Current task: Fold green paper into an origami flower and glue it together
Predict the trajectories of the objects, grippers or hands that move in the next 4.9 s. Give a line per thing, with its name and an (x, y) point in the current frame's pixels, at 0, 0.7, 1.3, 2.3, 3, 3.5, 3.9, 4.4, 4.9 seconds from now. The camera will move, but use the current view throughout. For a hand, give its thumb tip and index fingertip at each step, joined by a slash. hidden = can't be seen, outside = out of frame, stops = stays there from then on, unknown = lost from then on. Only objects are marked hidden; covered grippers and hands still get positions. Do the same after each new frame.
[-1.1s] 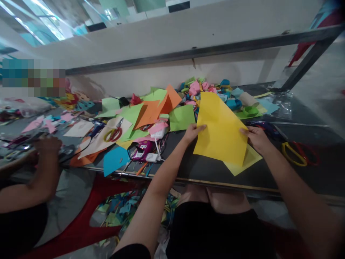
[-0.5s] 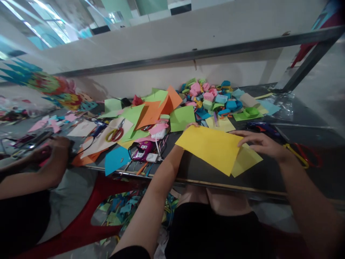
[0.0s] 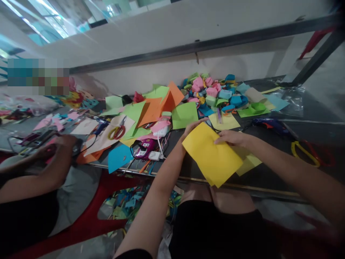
bright yellow paper sheet: (212, 154) (216, 134) (218, 133) (218, 137) (220, 140) (219, 140) (217, 140) (219, 142) (218, 138)
right hand: (212, 143)/(212, 143) (223, 132)/(225, 134) (224, 132)/(227, 135) (231, 126)/(232, 135) (236, 124)/(237, 133) (237, 124)/(235, 131) (236, 125)/(239, 131) (240, 122)/(242, 132) (232, 127)/(235, 133)

